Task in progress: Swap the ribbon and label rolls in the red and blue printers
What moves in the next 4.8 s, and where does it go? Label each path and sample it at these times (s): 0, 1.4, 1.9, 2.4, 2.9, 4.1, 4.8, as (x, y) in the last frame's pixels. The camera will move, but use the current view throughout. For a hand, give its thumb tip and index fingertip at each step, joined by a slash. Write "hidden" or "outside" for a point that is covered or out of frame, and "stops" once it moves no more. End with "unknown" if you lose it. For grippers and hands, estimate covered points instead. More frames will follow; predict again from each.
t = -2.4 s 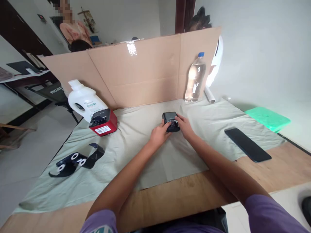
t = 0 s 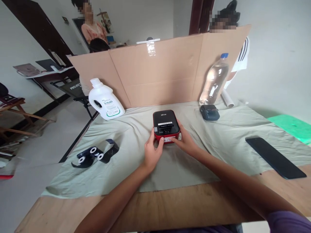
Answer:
red and black printer: (166, 126) (170, 132) stops
left hand: (162, 137)/(155, 126) (163, 145)/(162, 138) (162, 145)/(162, 138) (162, 145)/(162, 139) (157, 141)/(162, 138) stops
right hand: (170, 138)/(175, 118) (172, 145)/(178, 129) (173, 145)/(178, 130) (172, 145)/(178, 130) (172, 145)/(178, 130) (173, 145)/(179, 126) (173, 131)/(170, 132)

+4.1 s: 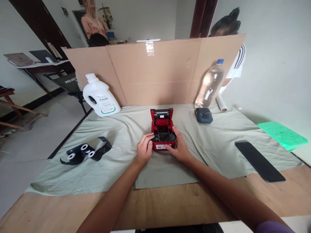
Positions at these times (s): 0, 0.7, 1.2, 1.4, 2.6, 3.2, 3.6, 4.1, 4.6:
red and black printer: (163, 133) (164, 133) (163, 135) (161, 127) (163, 132) (163, 130) (162, 129) (163, 130) (164, 132)
wide black ribbon roll: (97, 153) (97, 153) (97, 153) (97, 153) (92, 146) (163, 128) (163, 132) (163, 133) hidden
black roll with white core: hidden hidden (134, 123) (115, 128) hidden (117, 132) stops
left hand: (150, 141)/(155, 137) (151, 141)/(155, 136) (152, 141)/(156, 137) (154, 143)/(156, 138) (152, 143)/(156, 135) (157, 145)/(160, 138) (158, 145)/(162, 138) stops
right hand: (166, 144)/(173, 126) (166, 131)/(163, 131) (135, 124)/(133, 123) (114, 130)/(116, 128) (96, 145)/(97, 137) (165, 124)/(162, 122) (165, 128)/(162, 126) (172, 109)/(173, 111) (172, 128)/(171, 116)

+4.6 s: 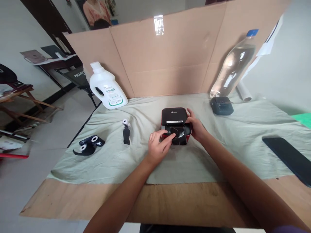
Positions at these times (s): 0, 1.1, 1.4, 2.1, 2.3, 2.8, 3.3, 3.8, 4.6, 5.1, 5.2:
red and black printer: (175, 125) (173, 123) (137, 98) (121, 109) stops
small dark blue printer: (222, 106) (222, 106) (222, 106) (222, 106) (222, 106) (219, 107) (174, 124) (174, 127) stops
left hand: (168, 139)/(174, 134) (168, 139)/(161, 118) (134, 110)/(129, 95) (116, 118)/(114, 107) (113, 119)/(106, 105) (190, 158)/(193, 147) (205, 192)/(211, 175) (176, 141)/(178, 142) (168, 127)/(166, 125) stops
right hand: (185, 120)/(183, 107) (174, 140)/(180, 117) (138, 108)/(137, 91) unknown

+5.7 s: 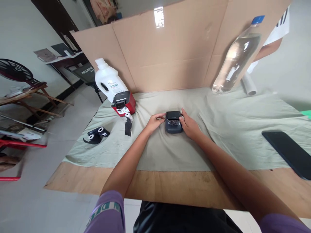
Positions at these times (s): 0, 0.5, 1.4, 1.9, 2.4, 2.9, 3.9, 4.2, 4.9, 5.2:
black roll with white core: (129, 119) (129, 119) (129, 119) (129, 119) (129, 119) (129, 119) (163, 115) (164, 116) (172, 115) (172, 114)
black roll with white core: hidden hidden (176, 114) (163, 108) (108, 126) (116, 133) (115, 130) stops
left hand: (164, 120)/(166, 115) (164, 116)/(166, 111) (171, 117)/(174, 116) (162, 112)/(161, 107) (114, 127)/(112, 127) (120, 118)/(115, 118) (163, 119)/(162, 112) (165, 125)/(161, 115) (173, 136)/(173, 122) (171, 132)/(173, 121)

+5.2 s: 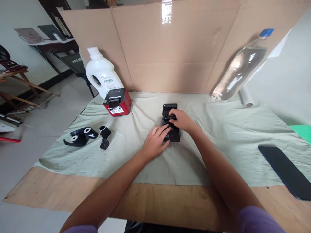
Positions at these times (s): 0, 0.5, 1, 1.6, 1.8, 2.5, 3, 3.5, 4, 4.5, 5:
left hand: (168, 139)/(171, 128) (169, 137)/(173, 129) (166, 135)/(173, 131) (166, 137)/(174, 134) (166, 137)/(173, 133) (165, 136)/(165, 120) (165, 137)/(165, 121) (165, 137)/(166, 121) (164, 137)/(163, 120) (165, 140)/(166, 123) (166, 139)/(168, 126)
right hand: (171, 119)/(168, 115) (172, 121)/(170, 117) (173, 110)/(170, 103) (171, 121)/(168, 113) (171, 122)/(168, 116) (172, 123)/(170, 115) (175, 124)/(171, 115) (176, 125)/(171, 116) (175, 125)/(173, 114) (175, 125)/(173, 115) (172, 121)/(174, 115)

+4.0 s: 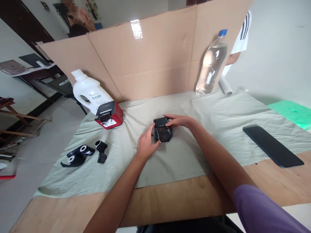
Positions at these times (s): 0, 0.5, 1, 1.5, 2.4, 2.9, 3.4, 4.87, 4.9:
red and black printer: (109, 115) (109, 115) (109, 115) (109, 115) (109, 115) (109, 113) (144, 98) (163, 119) (163, 120)
small dark blue printer: (163, 129) (163, 129) (163, 130) (199, 101) (205, 103) stops
left hand: (159, 139)/(154, 123) (160, 141)/(157, 125) (160, 140)/(160, 128) (199, 111)/(197, 101) (150, 106)/(148, 98) unknown
right hand: (166, 126)/(163, 116) (166, 125)/(163, 117) (163, 122)/(165, 117) (204, 89)/(200, 94) (183, 102)/(183, 95) (112, 123)/(113, 106) (143, 109)/(150, 89) (168, 132)/(170, 116) (168, 132)/(170, 116)

